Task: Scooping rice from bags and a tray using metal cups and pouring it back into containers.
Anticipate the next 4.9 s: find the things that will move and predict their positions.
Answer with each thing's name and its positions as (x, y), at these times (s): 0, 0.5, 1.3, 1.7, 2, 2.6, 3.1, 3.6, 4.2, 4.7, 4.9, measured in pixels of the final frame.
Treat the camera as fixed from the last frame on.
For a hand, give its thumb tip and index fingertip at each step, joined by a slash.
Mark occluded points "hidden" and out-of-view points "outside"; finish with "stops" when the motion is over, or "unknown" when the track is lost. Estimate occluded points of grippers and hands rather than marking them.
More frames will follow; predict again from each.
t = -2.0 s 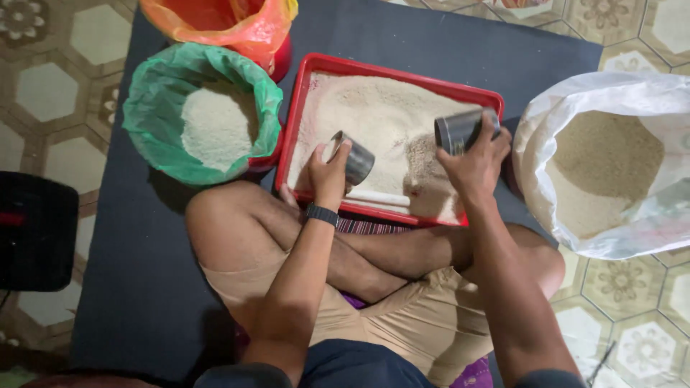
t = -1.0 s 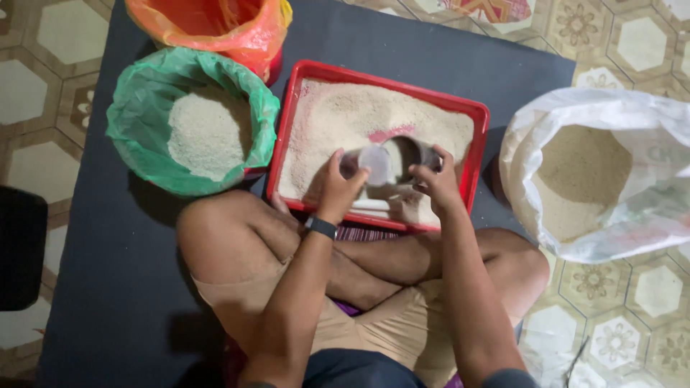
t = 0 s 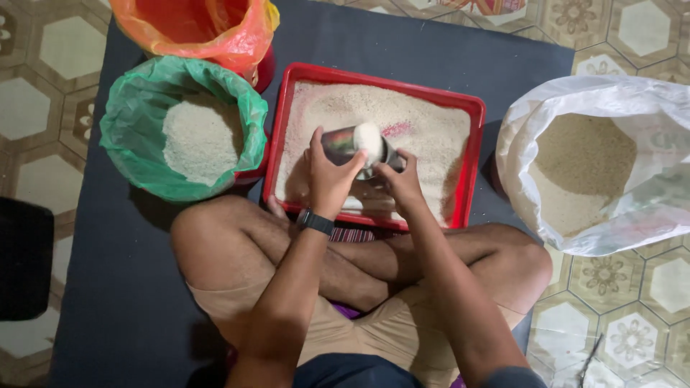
small steel cup: (350, 144) (374, 144) (377, 151) stops
large steel cup: (379, 160) (446, 136) (440, 139) (443, 137) (440, 137) (438, 136) (438, 134) (439, 135) (435, 135) (432, 134) (427, 135)
white leveling tube: (354, 204) (354, 204) (354, 204) (354, 204) (354, 204) (365, 207) (361, 209) (372, 198) (376, 201) stops
left hand: (366, 153)/(322, 128) (389, 168)/(378, 127) (370, 200)/(385, 167) (370, 208)/(382, 175) (381, 232)/(386, 203) (371, 222)/(372, 205) (367, 221)/(371, 209) (361, 206)/(371, 193) (362, 206)/(369, 195) stops
right hand: (371, 161)/(400, 149) (454, 144)/(478, 143) (415, 160)/(472, 126) (412, 162)/(474, 126) (412, 164)/(466, 125) (411, 167)/(463, 127) (408, 165)/(463, 129) (407, 165)/(463, 131) (404, 166)/(458, 134) (401, 163)/(455, 133) (401, 167)/(446, 134)

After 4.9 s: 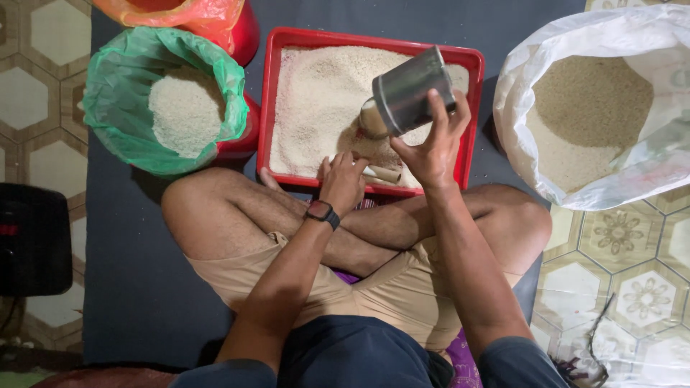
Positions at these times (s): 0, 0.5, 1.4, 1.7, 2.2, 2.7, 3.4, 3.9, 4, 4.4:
small steel cup: (374, 120) (374, 120) (374, 120) (374, 120) (374, 120) (381, 111) (260, 65) (162, 73) (157, 72) (141, 63)
large steel cup: (413, 92) (444, 95) (472, 89) (473, 88) (471, 87) (469, 88) (458, 93) stops
white leveling tube: (369, 170) (361, 155) (394, 106) (388, 80) (389, 133) (363, 156) stops
left hand: (359, 178)/(365, 167) (351, 166)/(357, 148) (369, 120)/(372, 108) (367, 99)/(364, 85) (370, 141)/(361, 131) (395, 132)/(372, 87) (277, 70)/(205, 22) (129, 66)/(103, 49) (121, 68)/(105, 48) (97, 61)/(112, 52)
right hand: (390, 130)/(431, 88) (410, 127)/(460, 85) (435, 107)/(502, 77) (433, 105)/(502, 76) (433, 106)/(503, 75) (437, 105)/(503, 75) (426, 111)/(490, 81) stops

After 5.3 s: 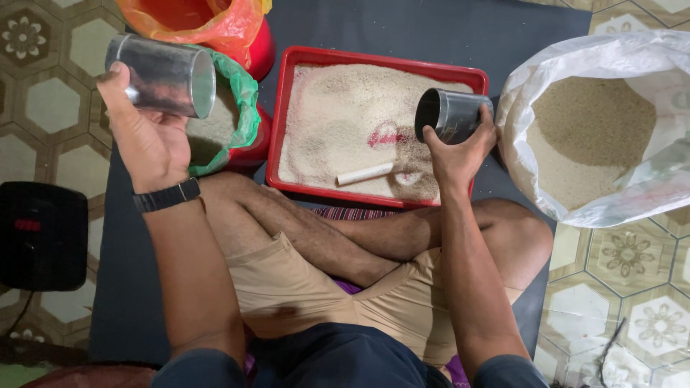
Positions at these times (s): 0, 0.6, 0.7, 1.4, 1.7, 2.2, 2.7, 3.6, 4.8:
small steel cup: (162, 77) (182, 89) (195, 91) (323, 164) (328, 161) (349, 147) (312, 156) (352, 117) (397, 128)
large steel cup: (453, 116) (452, 116) (451, 116) (345, 60) (325, 101) (394, 134) (452, 111) (405, 127) (459, 104)
left hand: (112, 79)/(140, 64) (155, 87)/(155, 63) (166, 91)/(153, 75) (310, 155)/(309, 158) (328, 158)/(299, 161) (365, 156)/(323, 137) (330, 162)/(281, 139) (365, 117)/(328, 101) (385, 175)/(397, 141)
right hand: (430, 131)/(484, 106) (429, 131)/(483, 106) (428, 130)/(482, 105) (352, 103)/(346, 43) (347, 133)/(313, 74) (380, 148)/(422, 109) (425, 132)/(463, 92) (405, 129)/(426, 113) (442, 124)/(499, 88)

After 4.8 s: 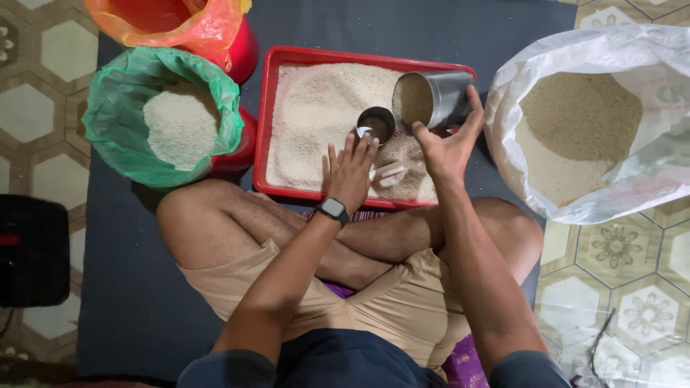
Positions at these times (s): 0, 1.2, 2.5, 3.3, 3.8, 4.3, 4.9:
large steel cup: (433, 101) (430, 99) (428, 99) (428, 98) (427, 98) (419, 100) (421, 95)
left hand: (365, 174)/(375, 139) (363, 177)/(374, 141) (366, 179)/(371, 147) (364, 178)/(373, 142) (370, 179)/(369, 169) (377, 182)/(377, 163) (376, 189)/(372, 177)
right hand: (417, 122)/(472, 84) (405, 131)/(461, 85) (402, 132)/(459, 86) (400, 134)/(455, 87) (400, 135)/(452, 86) (400, 138)/(442, 85) (397, 136)/(438, 79)

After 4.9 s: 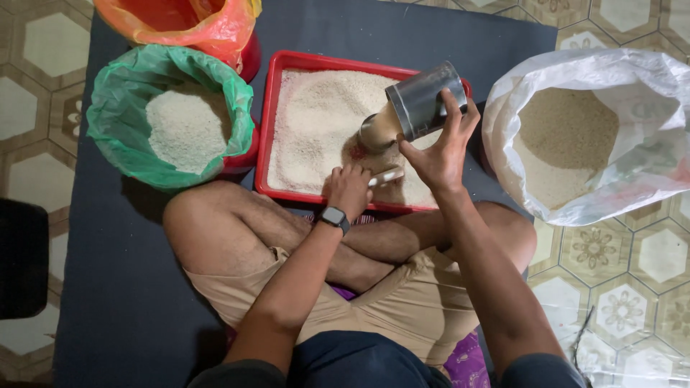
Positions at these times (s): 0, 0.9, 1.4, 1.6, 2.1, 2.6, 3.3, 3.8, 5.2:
large steel cup: (426, 101) (414, 100) (408, 160) (396, 161) (432, 151) (371, 163) (416, 141) (433, 93) (452, 118)
white leveling tube: (379, 179) (345, 157) (293, 131) (298, 134) (329, 146) (323, 146) (328, 144) (320, 133) (373, 126)
left hand: (369, 191)/(365, 180) (336, 169)/(334, 162) (298, 156)/(284, 136) (300, 159)/(289, 136) (322, 171)/(322, 151) (334, 167)/(322, 158) (336, 153)/(329, 140) (323, 144)/(329, 146) (349, 137)/(361, 125)
right hand: (400, 139)/(444, 87) (401, 143)/(413, 93) (391, 187)/(415, 143) (378, 189)/(401, 143) (400, 167)/(441, 136) (341, 183)/(385, 150) (395, 157)/(448, 128) (406, 129)/(451, 77) (416, 147)/(476, 106)

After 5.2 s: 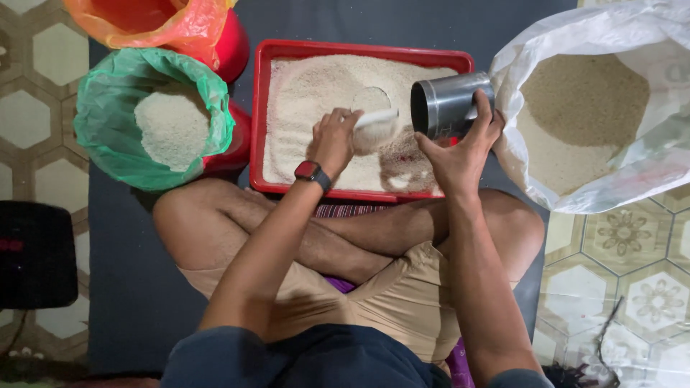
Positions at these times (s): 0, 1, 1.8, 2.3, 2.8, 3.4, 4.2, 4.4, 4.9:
small steel cup: (371, 109) (371, 109) (371, 109) (373, 108) (328, 101) (161, 99) (111, 102) (107, 101) (113, 95)
large steel cup: (452, 105) (450, 101) (447, 105) (439, 112) (438, 111) (432, 113) stops
white leveling tube: (369, 119) (372, 135) (362, 177) (357, 180) stops
left hand: (349, 130)/(361, 117) (350, 142)/(367, 130) (359, 179)/(354, 172) (385, 130)/(357, 86) (354, 113)/(299, 74) (156, 94)/(85, 71) (67, 105)/(84, 77) (60, 104)/(84, 79) (69, 100)/(57, 71)
right hand: (415, 138)/(479, 90) (415, 133)/(481, 89) (413, 132)/(476, 89) (413, 133)/(464, 92) (410, 135)/(465, 92) (412, 136)/(460, 92) stops

